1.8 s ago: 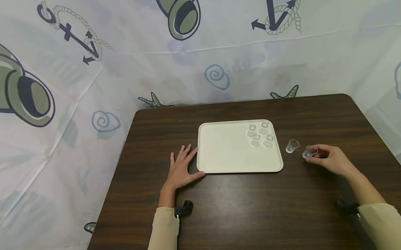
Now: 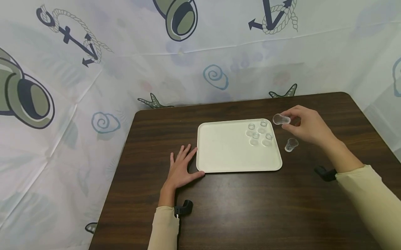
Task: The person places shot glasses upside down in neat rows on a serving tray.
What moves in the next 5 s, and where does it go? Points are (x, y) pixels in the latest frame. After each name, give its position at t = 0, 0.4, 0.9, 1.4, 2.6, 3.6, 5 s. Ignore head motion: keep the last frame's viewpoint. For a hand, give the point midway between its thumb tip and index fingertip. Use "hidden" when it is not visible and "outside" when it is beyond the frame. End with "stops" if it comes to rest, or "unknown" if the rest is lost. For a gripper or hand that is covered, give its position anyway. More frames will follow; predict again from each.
clear shot glass: (281, 119) (260, 123) (246, 127) (239, 129) hidden (237, 132) (237, 132)
right hand: (276, 122) (256, 124) (244, 127) (239, 127) (231, 132) (232, 124) (290, 143)

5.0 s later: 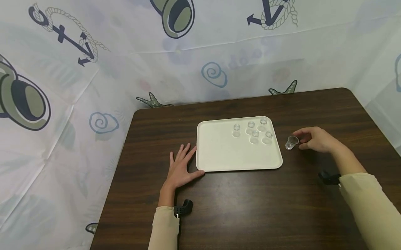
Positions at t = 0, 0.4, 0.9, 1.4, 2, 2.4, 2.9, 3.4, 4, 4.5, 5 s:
clear shot glass: (291, 142) (292, 142) (292, 142) (296, 140) (301, 129) (299, 120) (275, 123) (250, 136) (245, 140) hidden hidden
right hand: (290, 141) (284, 144) (285, 144) (289, 142) (294, 131) (294, 122) (270, 125) (247, 135) (244, 139) (241, 140) (237, 142)

